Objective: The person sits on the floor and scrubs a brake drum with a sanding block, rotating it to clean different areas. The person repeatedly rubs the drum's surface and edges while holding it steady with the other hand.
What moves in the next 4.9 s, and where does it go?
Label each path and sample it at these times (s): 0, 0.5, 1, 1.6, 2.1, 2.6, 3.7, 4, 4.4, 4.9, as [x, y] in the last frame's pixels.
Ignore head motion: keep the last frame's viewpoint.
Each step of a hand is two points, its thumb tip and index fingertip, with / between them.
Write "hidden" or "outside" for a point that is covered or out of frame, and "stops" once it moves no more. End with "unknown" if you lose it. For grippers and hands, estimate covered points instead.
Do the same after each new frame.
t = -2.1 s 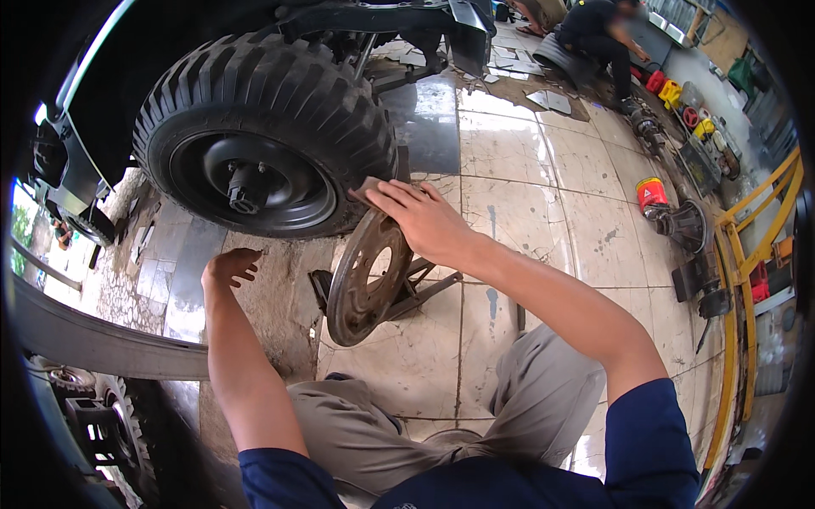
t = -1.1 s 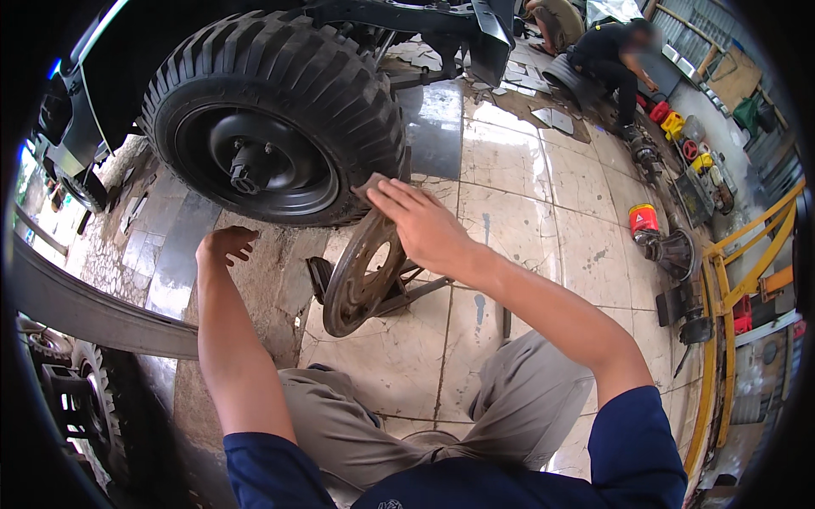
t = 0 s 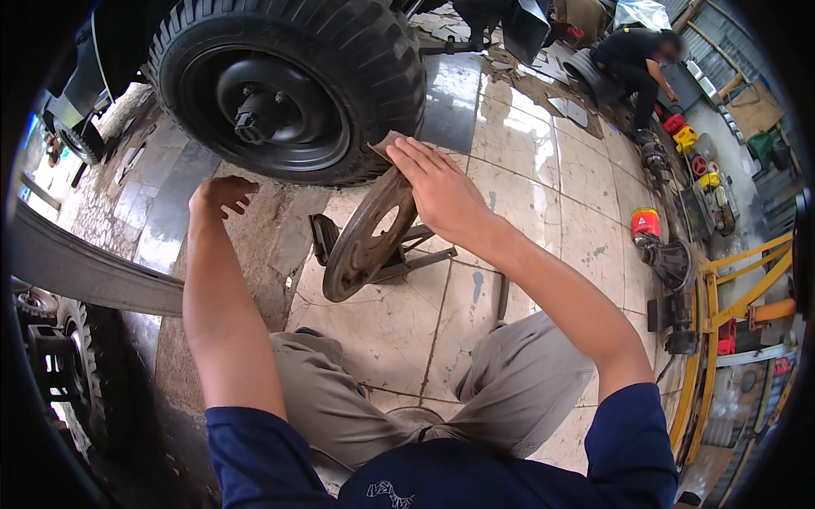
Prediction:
brown sandpaper piece: [388, 146] [364, 164] [368, 159] [369, 161] [388, 149] [385, 148] [389, 148] [385, 148] [370, 158] [368, 160]
right hand: [412, 190]/[386, 154] [413, 188]/[374, 160] [406, 196]/[375, 163] [401, 200]/[370, 167] [414, 191]/[387, 158] [421, 190]/[389, 157] [418, 187]/[387, 157] [413, 190]/[380, 159] [414, 196]/[381, 163] [403, 195]/[373, 162]

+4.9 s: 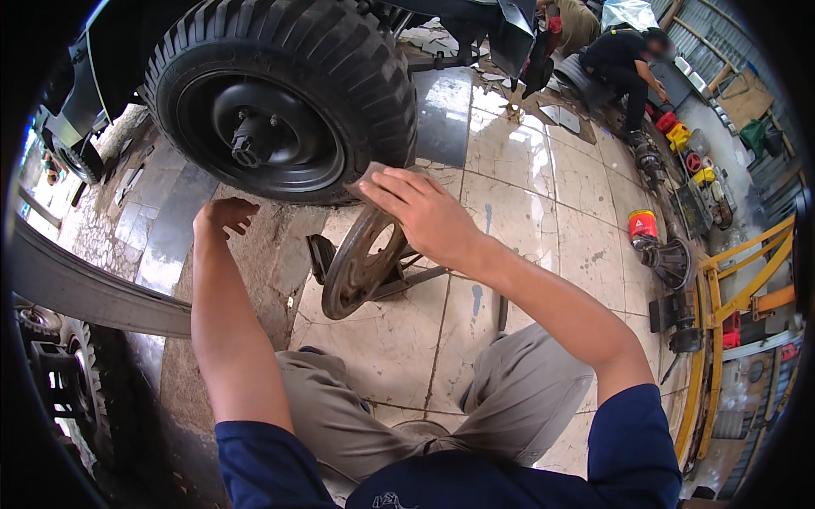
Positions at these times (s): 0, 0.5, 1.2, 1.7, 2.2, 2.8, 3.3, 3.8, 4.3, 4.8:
brown sandpaper piece: [367, 181] [362, 190] [361, 188] [358, 191] [360, 192] [357, 192] [367, 179] [389, 167] [372, 176] [371, 178]
right hand: [401, 213]/[371, 182] [400, 219]/[370, 187] [392, 223]/[361, 193] [387, 228]/[359, 194] [387, 228]/[357, 195] [379, 225]/[354, 195] [398, 209]/[365, 182] [411, 200]/[379, 170] [407, 212]/[368, 185] [413, 207]/[375, 177]

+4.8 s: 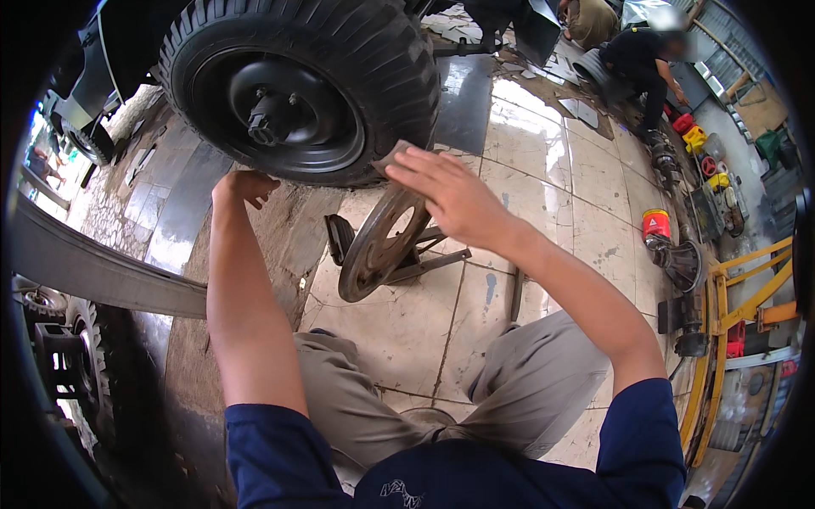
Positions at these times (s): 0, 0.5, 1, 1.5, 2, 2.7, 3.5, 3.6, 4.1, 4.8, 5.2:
brown sandpaper piece: [393, 159] [378, 168] [419, 147] [378, 174] [420, 151] [393, 166] [397, 158] [419, 145] [375, 190] [401, 154] [397, 162]
left hand: [280, 184]/[272, 186] [277, 185]/[268, 185] [277, 184]/[269, 184] [271, 186]/[264, 189] [273, 185]/[266, 187] [263, 186]/[263, 185] [273, 186]/[268, 188] stops
right hand: [435, 190]/[397, 158] [431, 188]/[389, 162] [445, 178]/[414, 150] [435, 189]/[392, 167] [443, 182]/[414, 154] [422, 191]/[392, 163] [442, 184]/[396, 159] [447, 176]/[407, 148] [407, 214]/[366, 193] [435, 179]/[389, 161] [436, 180]/[387, 164]

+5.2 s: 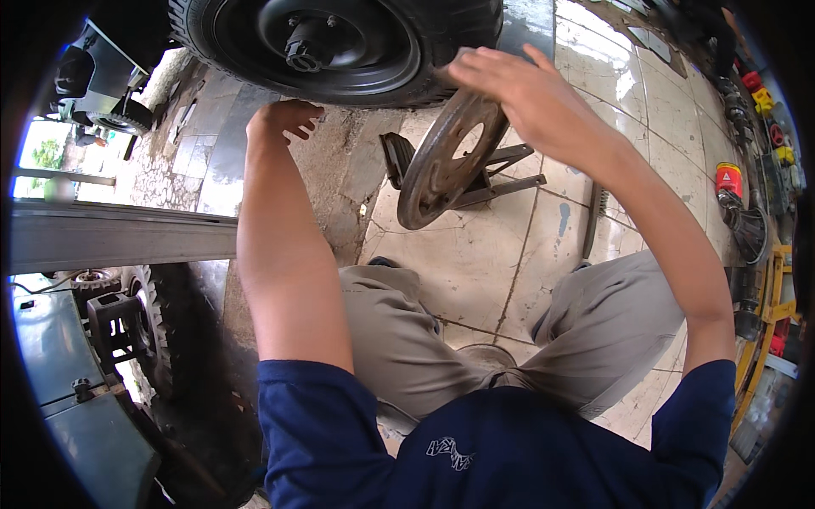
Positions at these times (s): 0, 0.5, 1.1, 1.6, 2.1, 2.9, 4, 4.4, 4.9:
brown sandpaper piece: [456, 71] [424, 105] [451, 72] [412, 119] [466, 60] [415, 118] [434, 107] [443, 87] [440, 93]
right hand: [504, 92]/[444, 74] [485, 110]/[426, 97] [499, 96]/[444, 77] [476, 125]/[412, 124] [466, 133]/[448, 72] [472, 133]/[429, 110] [493, 126]/[445, 109] [497, 121]/[450, 98] [495, 124]/[450, 101]

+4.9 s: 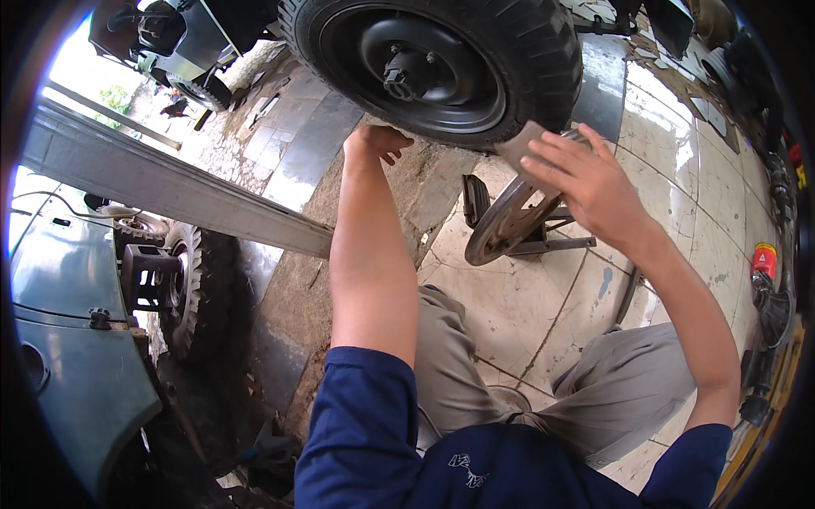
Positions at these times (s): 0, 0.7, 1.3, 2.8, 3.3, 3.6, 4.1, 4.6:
brown sandpaper piece: [523, 150] [535, 137] [535, 139] [527, 148] [545, 134] [535, 141] [531, 145] [523, 149]
right hand: [564, 186]/[532, 159] [571, 171]/[531, 142] [568, 175]/[536, 146] [551, 188]/[520, 152] [573, 181]/[536, 146] [568, 188]/[530, 153] [562, 184]/[526, 148] [543, 191]/[517, 150]

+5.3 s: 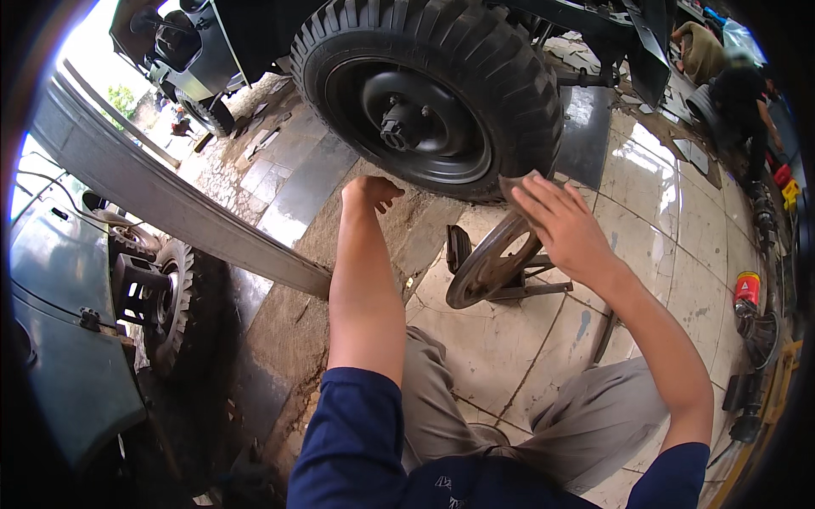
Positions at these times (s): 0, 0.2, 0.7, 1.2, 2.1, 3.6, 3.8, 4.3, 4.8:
brown sandpaper piece: [520, 190] [508, 201] [516, 194] [532, 185] [524, 193] [502, 199] [524, 181] [493, 210] [523, 184]
left hand: [406, 193]/[396, 194] [407, 193]/[396, 195] [409, 192]/[398, 194] [406, 191]/[398, 191] [413, 192]/[404, 190] [414, 191]/[405, 192] [411, 189]/[402, 190] [410, 188]/[402, 185] [403, 168]/[401, 162]
right hand: [536, 232]/[515, 198] [536, 234]/[513, 199] [536, 237]/[511, 202] [547, 224]/[527, 187] [543, 229]/[522, 192] [534, 234]/[508, 202] [541, 217]/[520, 188] [531, 229]/[505, 203] [530, 223]/[517, 191]

